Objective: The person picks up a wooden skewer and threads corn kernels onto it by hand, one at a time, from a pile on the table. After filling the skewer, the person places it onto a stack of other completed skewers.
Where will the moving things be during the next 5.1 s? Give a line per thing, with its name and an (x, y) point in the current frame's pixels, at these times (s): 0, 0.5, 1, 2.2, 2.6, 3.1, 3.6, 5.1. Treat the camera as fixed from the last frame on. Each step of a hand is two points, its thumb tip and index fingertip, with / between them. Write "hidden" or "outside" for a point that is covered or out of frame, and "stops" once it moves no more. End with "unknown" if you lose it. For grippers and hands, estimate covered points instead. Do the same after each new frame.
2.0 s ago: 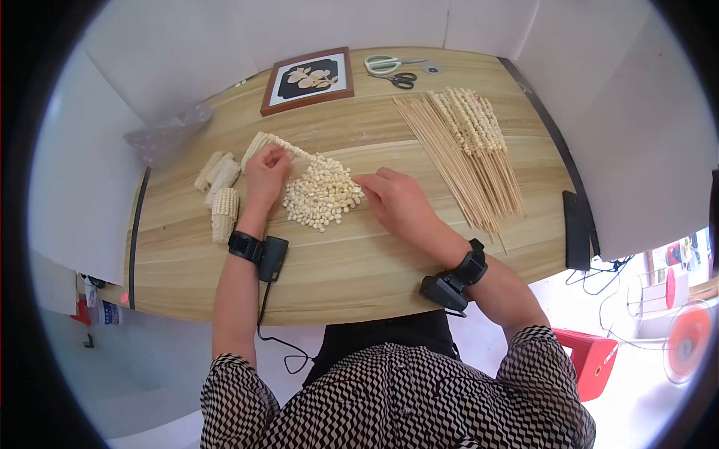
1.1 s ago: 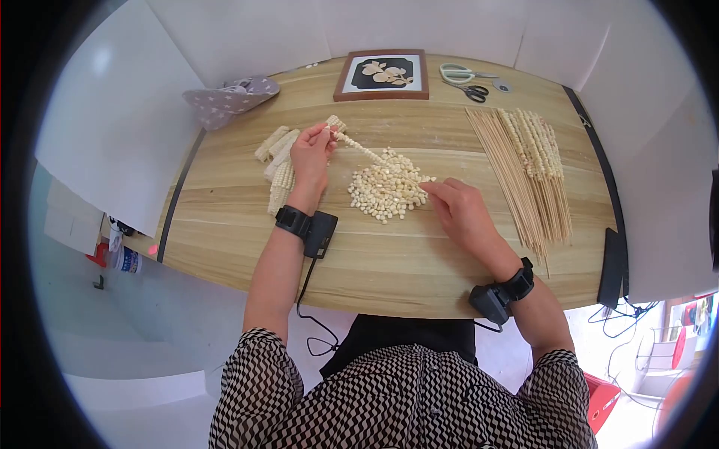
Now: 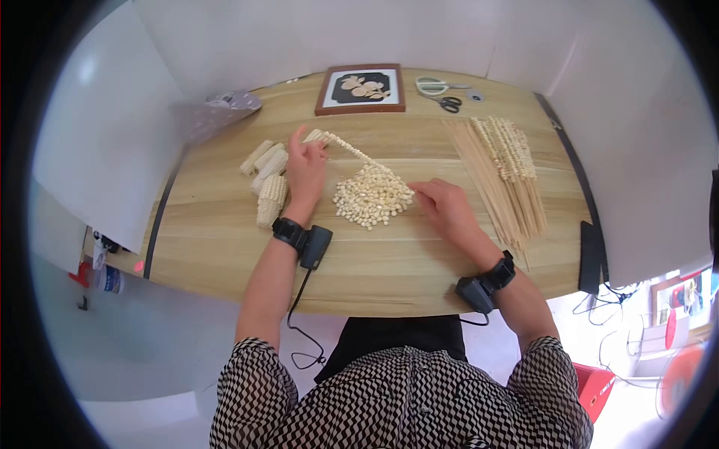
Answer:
wooden skewer filled with corn kernels: (367, 159) (480, 144) (530, 164) hidden hidden hidden hidden hidden
thin wooden skewer: hidden hidden hidden (479, 180) (379, 132) (370, 150) (378, 150) (356, 162)
left hand: (314, 143)/(307, 128) (322, 150)/(306, 131) (323, 151)/(308, 130) (331, 156)/(326, 141) (354, 176)/(355, 171) (360, 180)/(359, 174) (350, 176)/(349, 170) (301, 143)/(302, 137)
right hand: (421, 196)/(413, 187) (489, 177)/(485, 165) (545, 191)/(544, 183) (492, 193)/(498, 197) (417, 182)/(422, 182) (415, 187)/(413, 186) (417, 186)/(416, 186) (422, 193)/(412, 183)

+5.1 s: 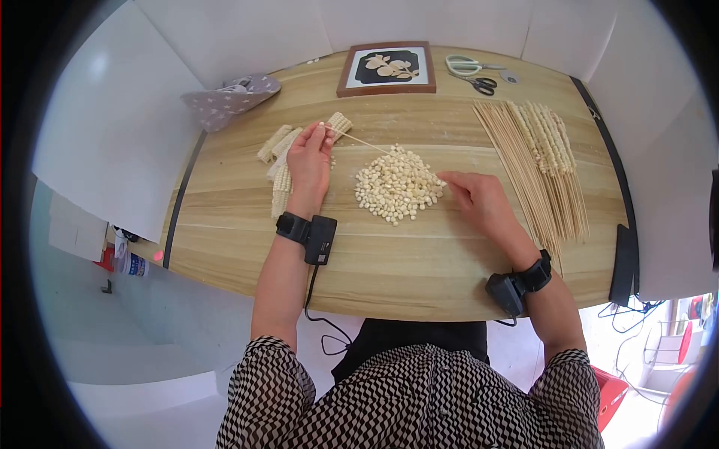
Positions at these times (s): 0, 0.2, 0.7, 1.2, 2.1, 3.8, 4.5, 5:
thin wooden skewer: (381, 150) (381, 150) (382, 156) (389, 138) (400, 140) hidden (380, 150) (382, 150)
pale corn kernel: (321, 123) (322, 124) (334, 127) (404, 151) hidden hidden hidden hidden
pale corn kernel: hidden hidden hidden hidden hidden (372, 158) (330, 123) (330, 123)
left hand: (320, 129)/(321, 123) (320, 128)/(319, 123) (334, 129)/(334, 125) (401, 157)/(403, 149) (367, 151)/(366, 142) (370, 160)/(371, 153) (327, 126)/(330, 120) (327, 125)/(328, 121)

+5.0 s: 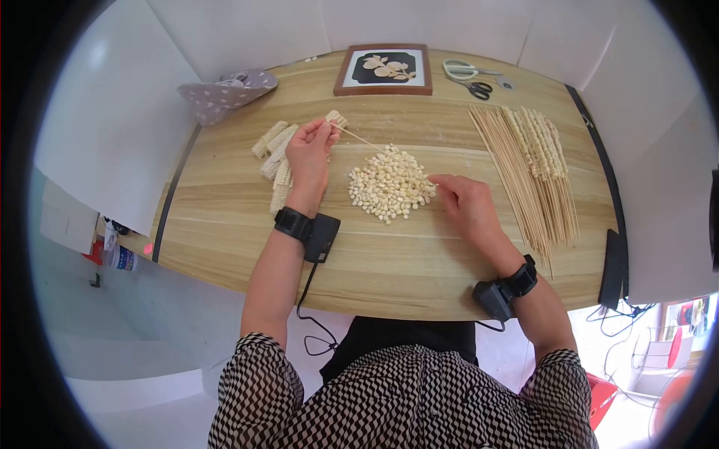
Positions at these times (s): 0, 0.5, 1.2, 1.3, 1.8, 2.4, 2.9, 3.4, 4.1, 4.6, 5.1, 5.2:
thin wooden skewer: (379, 149) (379, 150) (383, 143) (384, 141) (391, 138) (396, 137) (394, 137) (391, 137) (378, 151) (379, 152) (387, 145) (391, 141)
pale corn kernel: (328, 121) (329, 121) (374, 136) (381, 139) (423, 167) hidden hidden hidden hidden hidden hidden hidden
pale corn kernel: hidden hidden hidden hidden hidden hidden hidden (359, 164) (325, 121) (327, 122) (378, 137) (394, 146)
left hand: (325, 123)/(326, 119) (325, 123)/(334, 121) (368, 137)/(378, 137) (376, 140)/(387, 142) (414, 165)/(422, 167) (358, 170)/(356, 165) (357, 172)/(360, 165) (358, 167)/(356, 162) (323, 124)/(327, 120) (326, 125)/(325, 122) (373, 141)/(375, 136) (388, 150)/(391, 145)

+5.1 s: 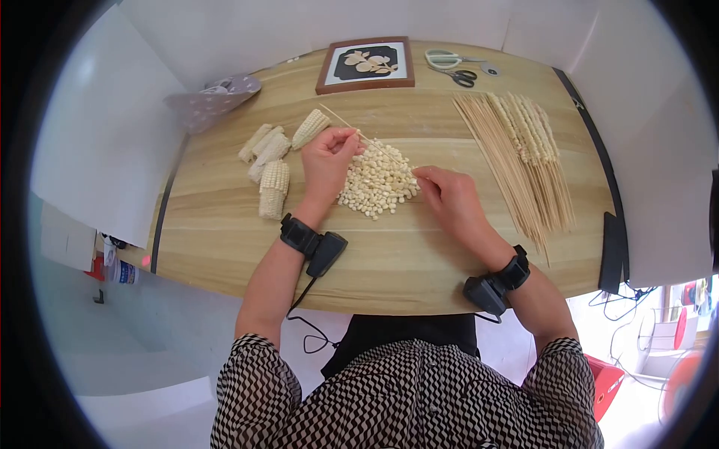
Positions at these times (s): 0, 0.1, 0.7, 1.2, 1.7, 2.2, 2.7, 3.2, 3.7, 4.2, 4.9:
pale corn kernel: (358, 132) (375, 140) hidden hidden hidden hidden hidden hidden hidden hidden hidden
pale corn kernel: hidden hidden hidden hidden (334, 136) (306, 123) (309, 124) (354, 134) (401, 163) hidden hidden
left hand: (354, 137)/(355, 131) (369, 145)/(372, 139) (383, 153)/(385, 146) (344, 170)/(345, 164) (331, 138)/(332, 134) (305, 126)/(306, 121) (310, 127)/(309, 122) (351, 137)/(352, 133) (394, 164)/(396, 160) (341, 148)/(340, 143) (317, 131)/(319, 127)

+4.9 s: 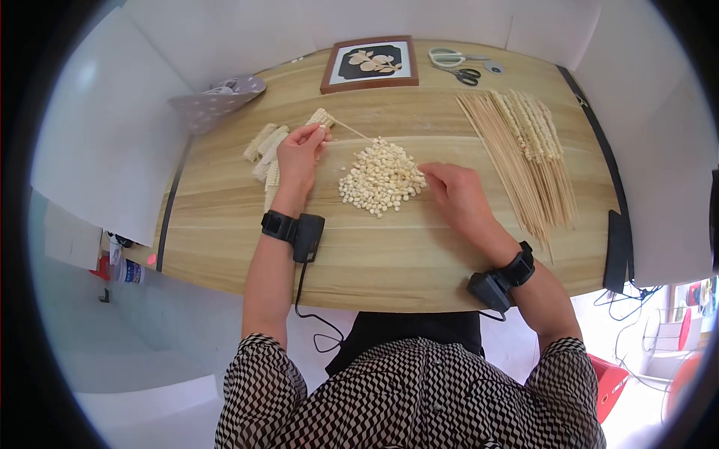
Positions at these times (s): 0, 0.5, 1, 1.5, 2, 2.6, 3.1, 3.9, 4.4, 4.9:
pale corn kernel: (322, 127) (311, 123) (309, 121) (310, 120) (313, 120) (393, 149) hidden hidden hidden hidden
left hand: (322, 130)/(323, 126) (310, 126)/(310, 122) (311, 124)/(308, 122) (308, 124)/(305, 121) (313, 123)/(311, 121) (386, 152)/(388, 147) (361, 140)/(361, 135) (328, 133)/(327, 129) (314, 127)/(312, 122) (313, 127)/(312, 123)

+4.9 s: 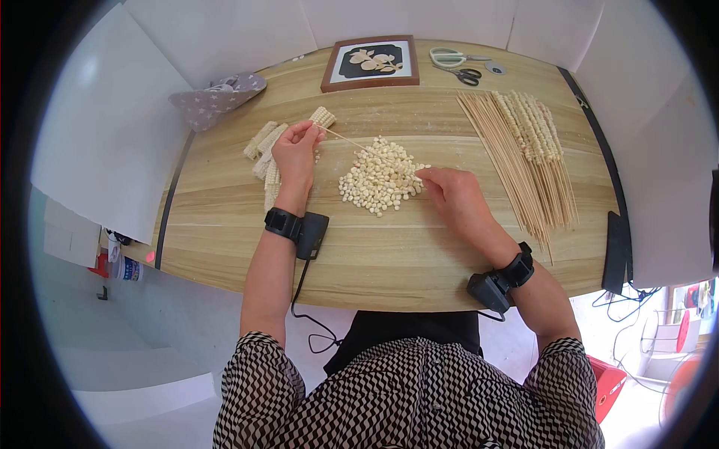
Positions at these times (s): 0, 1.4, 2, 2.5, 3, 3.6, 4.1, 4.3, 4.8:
thin wooden skewer: hidden (382, 133) (390, 125) (377, 134) (363, 144) (364, 146) (365, 146) (365, 146) (372, 147)
pale corn kernel: (315, 123) (400, 148) (412, 142) hidden hidden hidden hidden hidden hidden
pale corn kernel: hidden hidden hidden (341, 129) (312, 120) (314, 122) (315, 123) (314, 124) (345, 132)
left hand: (314, 126)/(313, 122) (391, 154)/(395, 145) (385, 166)/(384, 159) (338, 131)/(340, 125) (314, 125)/(313, 116) (316, 128)/(315, 119) (317, 128)/(316, 120) (315, 128)/(313, 120) (341, 136)/(342, 127)

